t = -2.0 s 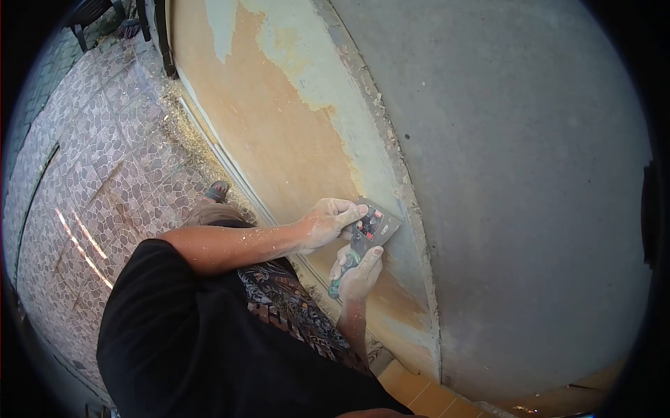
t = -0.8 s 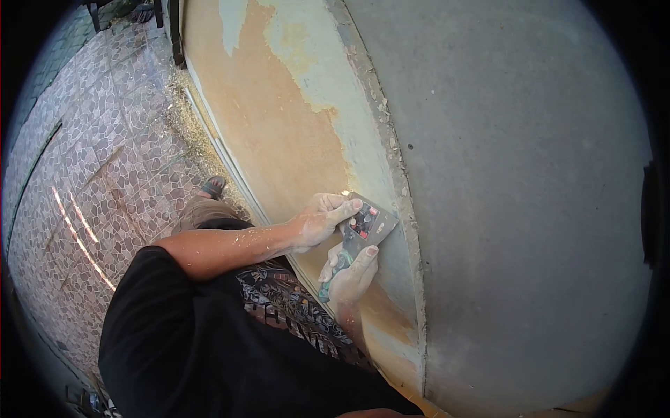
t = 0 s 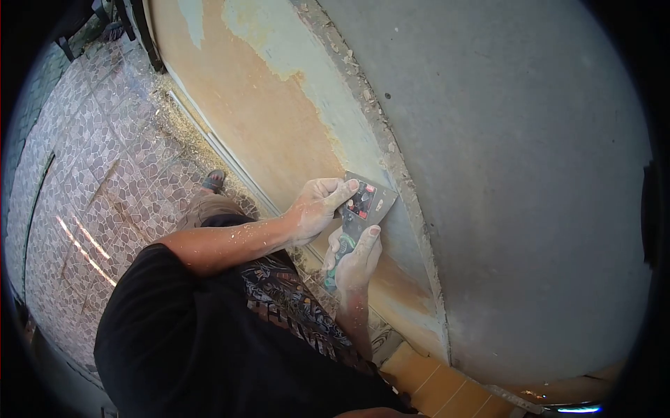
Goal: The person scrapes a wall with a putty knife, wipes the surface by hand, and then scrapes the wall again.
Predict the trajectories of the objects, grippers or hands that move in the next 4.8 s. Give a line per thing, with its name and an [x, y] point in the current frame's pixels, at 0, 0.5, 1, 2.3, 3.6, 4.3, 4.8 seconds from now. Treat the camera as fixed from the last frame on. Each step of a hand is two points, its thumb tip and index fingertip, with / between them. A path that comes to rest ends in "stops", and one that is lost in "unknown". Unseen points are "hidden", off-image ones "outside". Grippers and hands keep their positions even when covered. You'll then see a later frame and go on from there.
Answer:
metal putty knife with green handle: [360, 218] [363, 219] [348, 185] [351, 189] [346, 196] [345, 190] [339, 170]
left hand: [355, 188]/[362, 205] [356, 190]/[356, 204] [345, 158]/[350, 176] [344, 152]/[346, 171] [339, 154]/[344, 174] [338, 149]/[343, 169] [334, 136]/[342, 157]
right hand: [380, 227]/[345, 232] [383, 223]/[345, 225] [372, 196]/[334, 202] [374, 193]/[333, 200] [368, 197]/[327, 199] [369, 193]/[327, 201] [362, 179]/[320, 191]

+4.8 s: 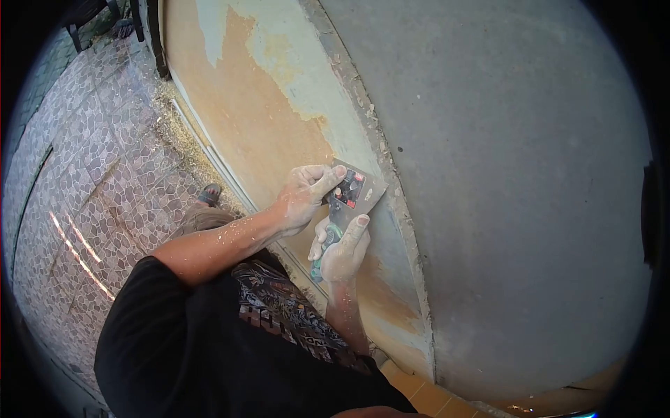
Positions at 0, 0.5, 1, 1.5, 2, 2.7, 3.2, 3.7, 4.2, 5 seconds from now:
metal putty knife with green handle: [348, 206] [351, 221] [345, 218] [345, 211] [341, 197] [333, 184] [344, 189] [346, 186] [337, 186] [344, 188]
left hand: [345, 174]/[350, 193] [348, 186]/[352, 203] [343, 183]/[349, 200] [338, 175]/[342, 191] [333, 158]/[339, 177] [328, 149]/[333, 165] [338, 156]/[338, 173] [336, 155]/[342, 173] [335, 147]/[339, 170] [340, 155]/[342, 174]
right hand: [369, 216]/[329, 223] [375, 226]/[335, 233] [368, 222]/[328, 232] [366, 212]/[325, 222] [362, 199]/[322, 209] [329, 191]/[317, 182] [322, 193]/[321, 185] [346, 185]/[327, 188] [327, 181]/[320, 182] [331, 184]/[337, 178]

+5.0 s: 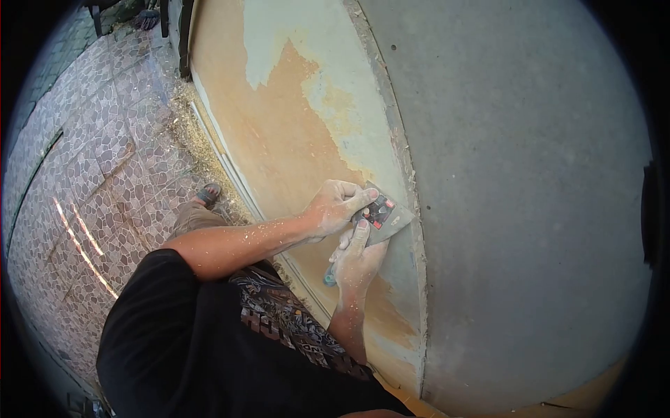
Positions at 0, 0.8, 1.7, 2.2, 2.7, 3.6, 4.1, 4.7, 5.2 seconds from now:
left hand: [372, 193]/[371, 210] [372, 184]/[371, 204] [375, 193]/[366, 214] [358, 197]/[359, 214] [366, 188]/[364, 205] [368, 198]/[362, 215] [368, 196]/[361, 216] [375, 179]/[367, 199] [371, 187]/[359, 210]
right hand: [363, 220]/[366, 213] [363, 214]/[363, 211] [362, 221]/[361, 214] [354, 225]/[373, 216] [358, 219]/[375, 213] [356, 221]/[377, 214] [354, 224]/[371, 214] [361, 209]/[380, 198] [353, 215]/[365, 206]

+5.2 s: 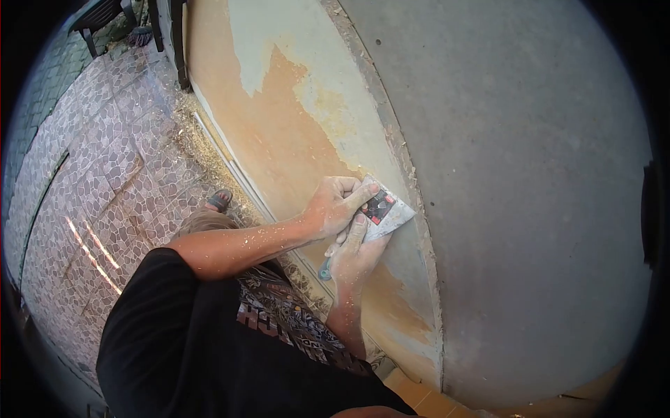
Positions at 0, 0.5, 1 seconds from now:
metal putty knife with green handle: [373, 219] [387, 229] [385, 275]
left hand: [375, 188]/[364, 211] [375, 193]/[369, 201] [348, 181]/[331, 131]
right hand: [359, 217]/[371, 207] [373, 223]/[383, 215] [376, 267]/[376, 263]

